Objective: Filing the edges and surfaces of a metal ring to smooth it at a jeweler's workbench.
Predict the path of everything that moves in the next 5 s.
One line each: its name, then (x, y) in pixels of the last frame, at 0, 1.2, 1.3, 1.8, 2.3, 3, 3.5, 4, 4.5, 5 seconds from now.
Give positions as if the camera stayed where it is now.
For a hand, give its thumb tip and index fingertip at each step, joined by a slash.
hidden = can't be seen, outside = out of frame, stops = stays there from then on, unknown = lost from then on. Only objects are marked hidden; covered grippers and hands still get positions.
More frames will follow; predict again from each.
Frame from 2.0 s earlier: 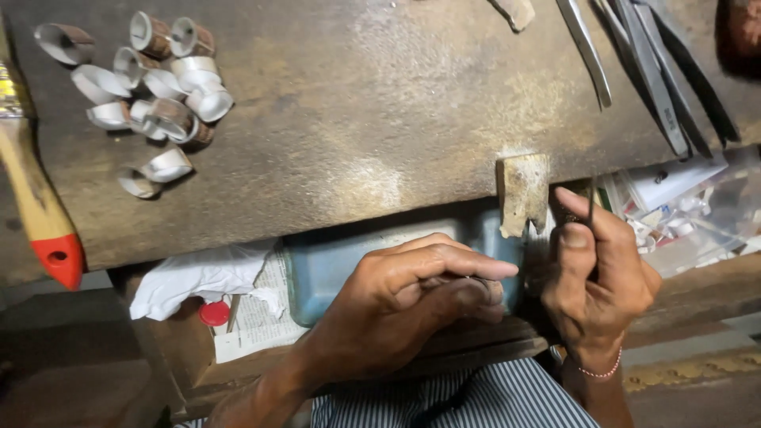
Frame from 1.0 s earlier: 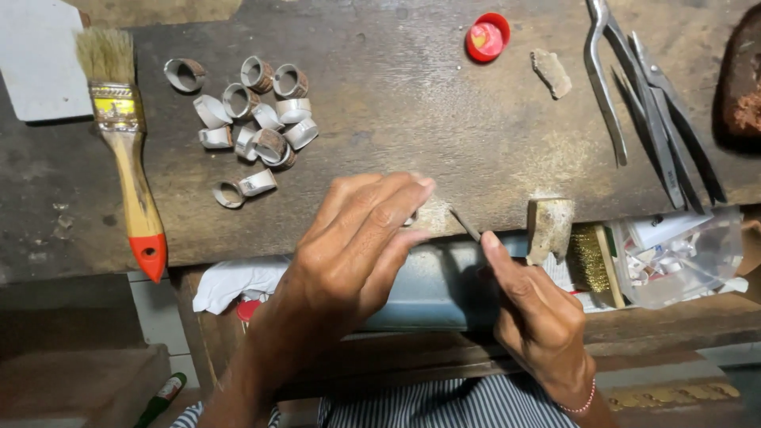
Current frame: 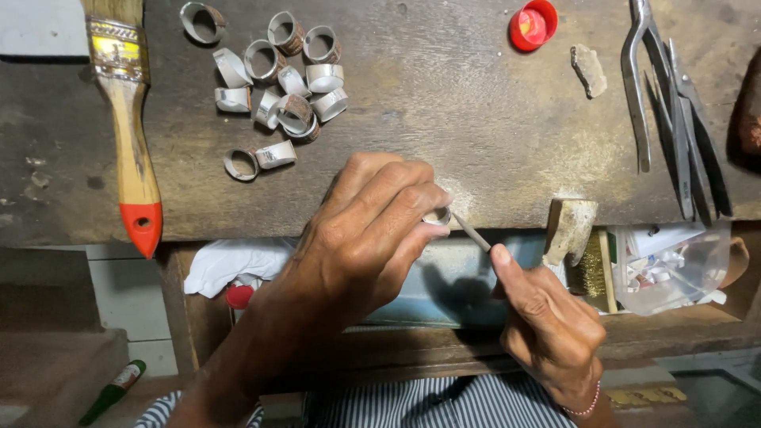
small metal file with red handle: (474, 234) (465, 237) (457, 228) (454, 228) (473, 226) (471, 239) (464, 227) (460, 220) (442, 219) (441, 220)
left hand: (441, 216)/(442, 206) (436, 215)/(412, 237) (440, 215)/(410, 241) (443, 219)/(411, 242) (437, 230)/(437, 207) (433, 224)/(412, 225) (433, 223)/(411, 227) (435, 228)/(411, 227) (433, 233)/(409, 236) (437, 231)/(404, 239)
right hand: (525, 276)/(506, 256) (538, 276)/(486, 251) (514, 263)/(472, 243) (506, 264)/(468, 241) (520, 271)/(497, 242) (538, 283)/(497, 261) (526, 258)/(488, 243) (501, 246)/(485, 236) (488, 244)/(449, 229) (481, 244)/(450, 234)

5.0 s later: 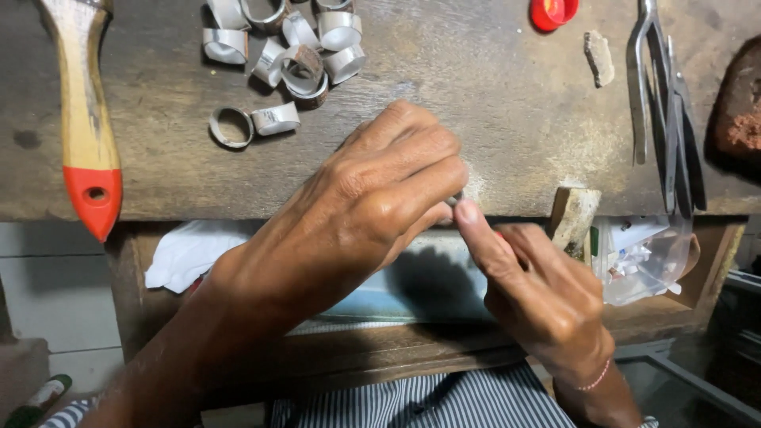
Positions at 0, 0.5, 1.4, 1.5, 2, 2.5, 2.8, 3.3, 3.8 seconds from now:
small metal file with red handle: (454, 201) (456, 201) (497, 231) (497, 224) (504, 214) (466, 205) (481, 219) (481, 224) (479, 218)
left hand: (460, 209)/(433, 213) (464, 203)/(434, 215) (459, 211)/(442, 209) (448, 216)/(447, 201) (461, 221)/(452, 187) (452, 213)/(444, 199) (456, 212)/(444, 200) (448, 189)/(443, 210) (450, 184)/(449, 205)
right hand: (495, 228)/(466, 215) (498, 232)/(466, 214) (510, 236)/(467, 205) (523, 218)/(465, 199) (547, 251)/(536, 243) (521, 237)/(483, 217) (575, 261)/(513, 237) (558, 266)/(511, 241) (546, 257)/(509, 240)

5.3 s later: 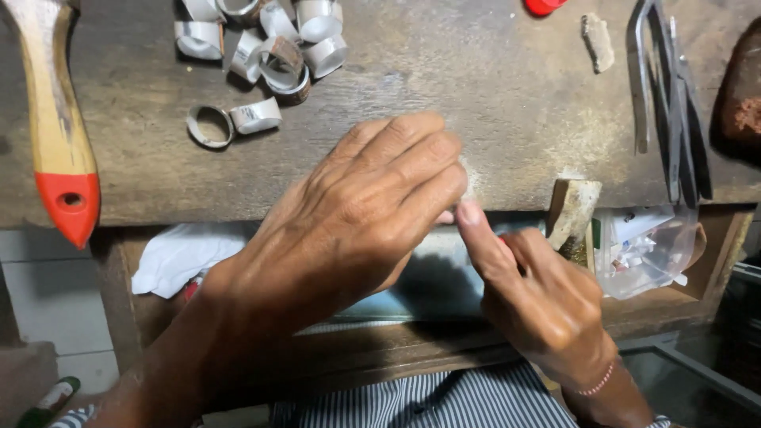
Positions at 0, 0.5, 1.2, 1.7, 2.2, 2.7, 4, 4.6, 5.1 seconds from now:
small metal file with red handle: (493, 235) (468, 220) (472, 213) (475, 219) (474, 228) (475, 223) (473, 227) (460, 208) (452, 213)
left hand: (438, 182)/(441, 200) (434, 185)/(439, 205) (422, 186)/(446, 199) (435, 176)/(445, 201) (433, 181)/(443, 199) (430, 179)/(445, 201) (434, 190)/(435, 207) (442, 192)/(433, 209) (446, 206)/(444, 210)
right hand: (502, 238)/(465, 210) (523, 251)/(485, 234) (528, 248)/(493, 224) (545, 253)/(496, 236) (548, 268)/(502, 249) (538, 259)/(501, 241) (563, 265)/(505, 246) (508, 241)/(471, 217) (512, 236)/(467, 211)

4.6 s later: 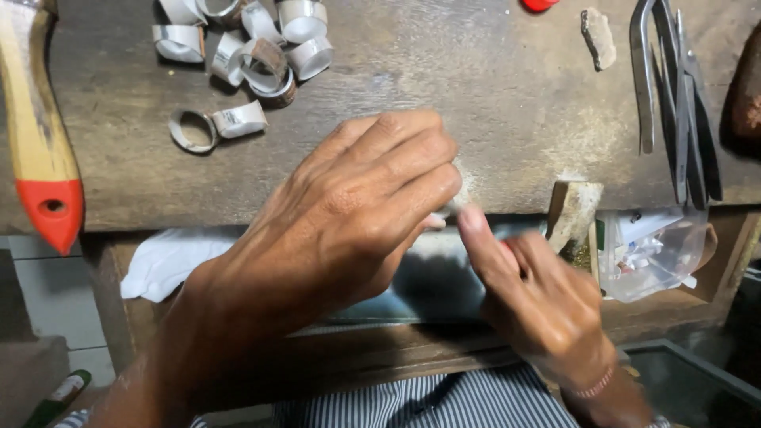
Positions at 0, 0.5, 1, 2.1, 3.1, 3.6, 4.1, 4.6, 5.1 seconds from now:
small metal file with red handle: (455, 208) (447, 213) (455, 214) (462, 228) (465, 227) (459, 212) (452, 212) (453, 216) (456, 208)
left hand: (434, 193)/(424, 210) (438, 207)/(435, 211) (438, 205)/(442, 202) (430, 184)/(433, 205) (446, 208)/(446, 199) (438, 207)/(445, 202) (439, 203)/(438, 212) (437, 193)/(439, 212) (439, 193)/(441, 209)
right hand: (504, 242)/(466, 218) (508, 238)/(461, 212) (512, 236)/(475, 229) (531, 264)/(485, 248) (545, 270)/(503, 252) (529, 243)/(475, 226) (517, 242)/(469, 222) (518, 248)/(473, 227) (511, 240)/(471, 217)

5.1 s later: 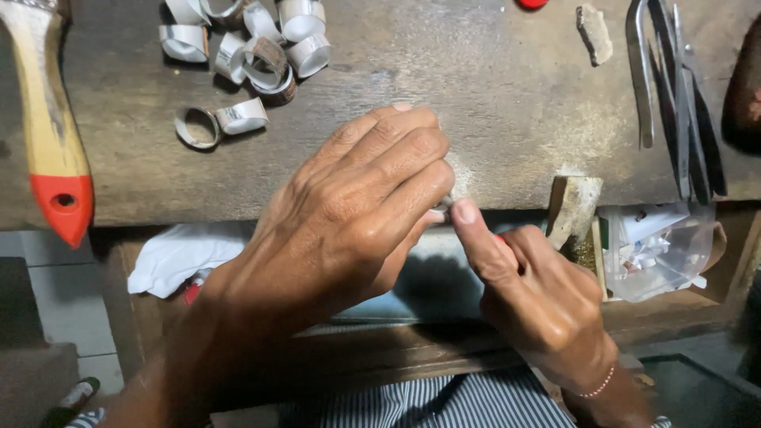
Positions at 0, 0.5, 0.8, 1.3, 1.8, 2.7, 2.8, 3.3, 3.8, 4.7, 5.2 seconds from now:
small metal file with red handle: (448, 203) (477, 214) (452, 207) (455, 214) (455, 211) (458, 221) (450, 213) (442, 205) (448, 204) (487, 233) (495, 229)
left hand: (429, 186)/(430, 200) (454, 212)/(443, 183) (446, 205)/(438, 195) (427, 198)/(424, 203) (437, 207)/(417, 206) (432, 211)/(425, 199) (431, 205)/(423, 199) (431, 210)/(420, 198) (428, 211)/(434, 188) (425, 211)/(429, 197) (426, 215)/(428, 195)
right hand: (504, 234)/(463, 212) (561, 258)/(520, 239) (522, 254)/(474, 223) (518, 260)/(479, 227) (526, 253)/(484, 229) (560, 271)/(497, 240) (514, 254)/(474, 228) (504, 242)/(459, 217) (524, 241)/(476, 220) (502, 228)/(447, 203) (504, 223)/(453, 200)

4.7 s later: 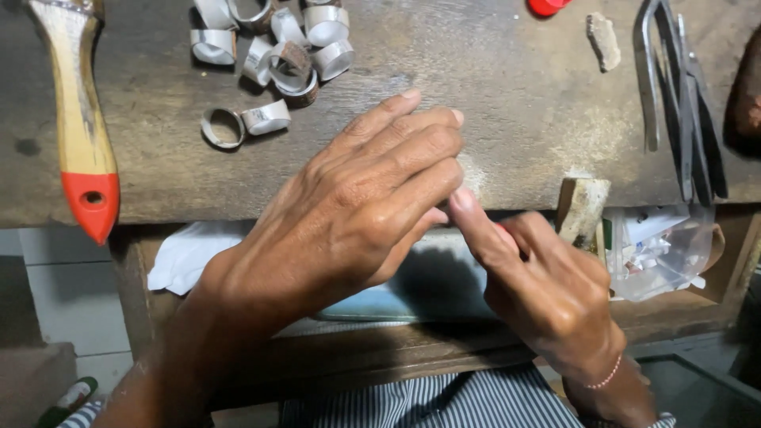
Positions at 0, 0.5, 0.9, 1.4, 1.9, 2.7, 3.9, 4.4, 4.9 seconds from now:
small metal file with red handle: (497, 228) (505, 225) (458, 201) (462, 218) (464, 214) (500, 211) (460, 204) (472, 216) (470, 218)
left hand: (438, 207)/(443, 193) (438, 211)/(443, 191) (445, 206)/(443, 191) (432, 185)/(439, 197) (440, 190)/(442, 197) (436, 225)/(470, 174) (455, 205)/(460, 188) (450, 204)/(457, 189) (445, 206)/(459, 182)
right hand: (512, 224)/(458, 199) (513, 219)/(464, 197) (527, 227)/(470, 207) (532, 257)/(486, 235) (523, 253)/(485, 228) (562, 253)/(544, 237) (548, 247)/(489, 216) (561, 255)/(506, 230) (548, 268)/(509, 231)

